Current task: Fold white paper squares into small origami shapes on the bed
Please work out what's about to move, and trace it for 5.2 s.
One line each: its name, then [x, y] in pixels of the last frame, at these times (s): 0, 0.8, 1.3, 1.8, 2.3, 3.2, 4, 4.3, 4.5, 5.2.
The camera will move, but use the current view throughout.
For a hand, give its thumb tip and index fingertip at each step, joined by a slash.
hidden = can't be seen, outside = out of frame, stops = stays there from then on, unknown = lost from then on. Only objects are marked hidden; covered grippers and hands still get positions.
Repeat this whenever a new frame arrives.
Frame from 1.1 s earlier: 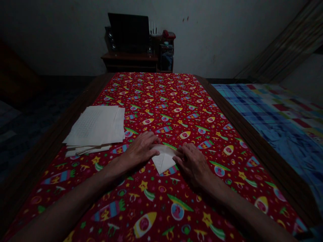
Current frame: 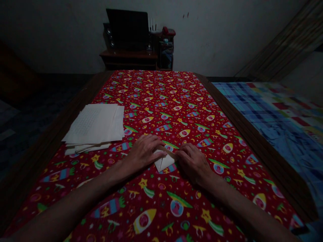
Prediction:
folded white origami paper: [165, 160] [165, 155] [165, 155] [165, 156] [165, 156] [165, 156] [164, 154] [163, 152] [162, 150] [166, 156]
left hand: [165, 153]/[163, 147] [163, 153]/[163, 142] [163, 154]/[160, 143] [163, 154]/[159, 143] [161, 153]/[158, 148] [161, 150]/[160, 151] [154, 166]/[167, 154] [164, 179]/[171, 160] [162, 180]/[170, 160] [156, 153]/[158, 145]
right hand: [178, 156]/[176, 157] [178, 156]/[177, 148] [179, 155]/[178, 149] [178, 155]/[179, 149] [177, 156]/[176, 145] [178, 156]/[176, 157] [178, 166]/[173, 161] [180, 166]/[173, 160] [172, 178]/[167, 159] [177, 168]/[174, 164]

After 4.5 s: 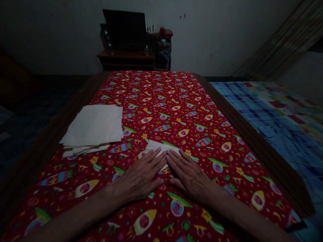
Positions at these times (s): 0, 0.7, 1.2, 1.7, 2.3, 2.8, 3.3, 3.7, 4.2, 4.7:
left hand: [162, 181]/[170, 160] [156, 153]/[158, 145] [156, 150]/[152, 148] [148, 151]/[151, 150] [150, 153]/[147, 158] [149, 150]/[146, 152] [155, 167]/[168, 154] [163, 173]/[169, 155] [150, 173]/[157, 156] [144, 161]/[152, 152]
right hand: [172, 178]/[167, 159] [177, 168]/[174, 164] [176, 158]/[177, 149] [178, 152]/[177, 154] [178, 152]/[180, 156] [177, 151]/[182, 156] [177, 150]/[181, 154] [173, 166]/[165, 152] [185, 167]/[180, 153] [166, 159]/[164, 156]

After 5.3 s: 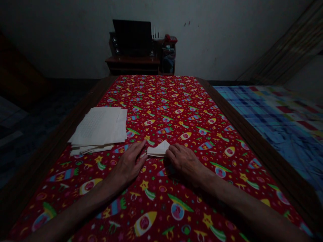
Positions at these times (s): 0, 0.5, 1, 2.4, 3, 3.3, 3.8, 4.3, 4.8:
folded white origami paper: [160, 149] [158, 145] [165, 146] [163, 155] [163, 155] [161, 157] stops
left hand: [146, 155]/[149, 141] [159, 151]/[160, 158] [159, 151]/[167, 138] [155, 155]/[165, 146] [159, 156]/[161, 157] [157, 154]/[158, 157] [156, 156]/[160, 153] [152, 155]/[158, 147] [151, 171]/[161, 157]
right hand: [171, 156]/[169, 156] [168, 154]/[168, 157] [166, 152]/[167, 148] [172, 156]/[169, 153] [170, 165]/[164, 158] [168, 171]/[162, 163] [167, 170]/[164, 163] [165, 173]/[160, 167] [166, 171]/[161, 168]

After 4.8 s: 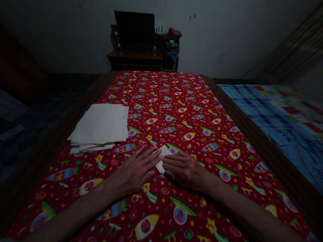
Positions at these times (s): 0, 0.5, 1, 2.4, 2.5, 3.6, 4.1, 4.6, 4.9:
left hand: [153, 171]/[164, 158] [142, 169]/[153, 159] [154, 165]/[161, 162] [154, 153]/[153, 157] [155, 155]/[153, 157] [159, 154]/[154, 153] [158, 153]/[154, 152] [153, 157]/[157, 150] [151, 167]/[160, 155]
right hand: [168, 173]/[164, 169] [169, 173]/[164, 170] [168, 172]/[163, 166] [173, 157]/[176, 161] [173, 158]/[175, 161] [172, 157]/[175, 161] [166, 168]/[159, 155] [166, 177]/[161, 156] [171, 180]/[166, 157]

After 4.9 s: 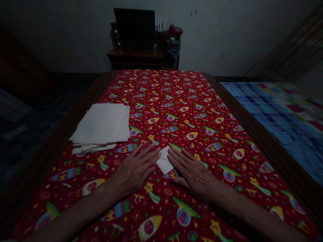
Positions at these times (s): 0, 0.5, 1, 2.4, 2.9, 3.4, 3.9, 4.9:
folded white origami paper: [165, 160] [165, 159] [162, 160] [170, 157] [168, 158] [167, 158] [167, 153] [167, 153]
left hand: [153, 167]/[162, 155] [151, 160]/[159, 152] [158, 156]/[157, 152] [161, 159]/[171, 154] [160, 171]/[166, 168] [160, 169]/[166, 167] [159, 162]/[160, 160] [161, 154]/[158, 157]
right hand: [174, 181]/[168, 157] [178, 169]/[172, 159] [169, 159]/[166, 153] [169, 147]/[177, 156] [173, 159]/[170, 158] [174, 160]/[173, 160] [176, 162]/[171, 161] [174, 155]/[176, 159]

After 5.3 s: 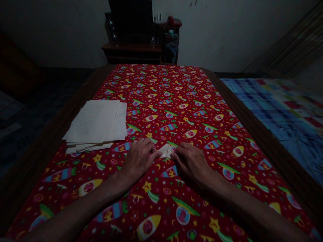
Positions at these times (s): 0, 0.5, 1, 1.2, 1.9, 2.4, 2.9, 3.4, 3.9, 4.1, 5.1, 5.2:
folded white origami paper: [166, 152] [165, 151] [164, 151] [164, 152] [168, 151] [167, 152] [165, 151] [165, 152] [168, 153] [167, 152] [161, 148] [161, 147]
left hand: [160, 152]/[154, 154] [156, 152]/[159, 148] [157, 152]/[161, 149] [157, 152]/[157, 150] [157, 160]/[171, 153] [146, 166]/[168, 157] [144, 166]/[167, 156] [136, 166]/[155, 157] [161, 168]/[170, 155] [156, 164]/[167, 155] [158, 152]/[162, 142] [160, 152]/[162, 138]
right hand: [173, 154]/[178, 159] [173, 154]/[178, 159] [172, 154]/[177, 159] [172, 154]/[179, 160] [171, 152]/[180, 159] [176, 152]/[181, 157] [175, 176]/[168, 158] [180, 178]/[172, 161] [182, 175]/[173, 163] [179, 168]/[170, 159] [171, 156]/[165, 151] [172, 155]/[165, 149]

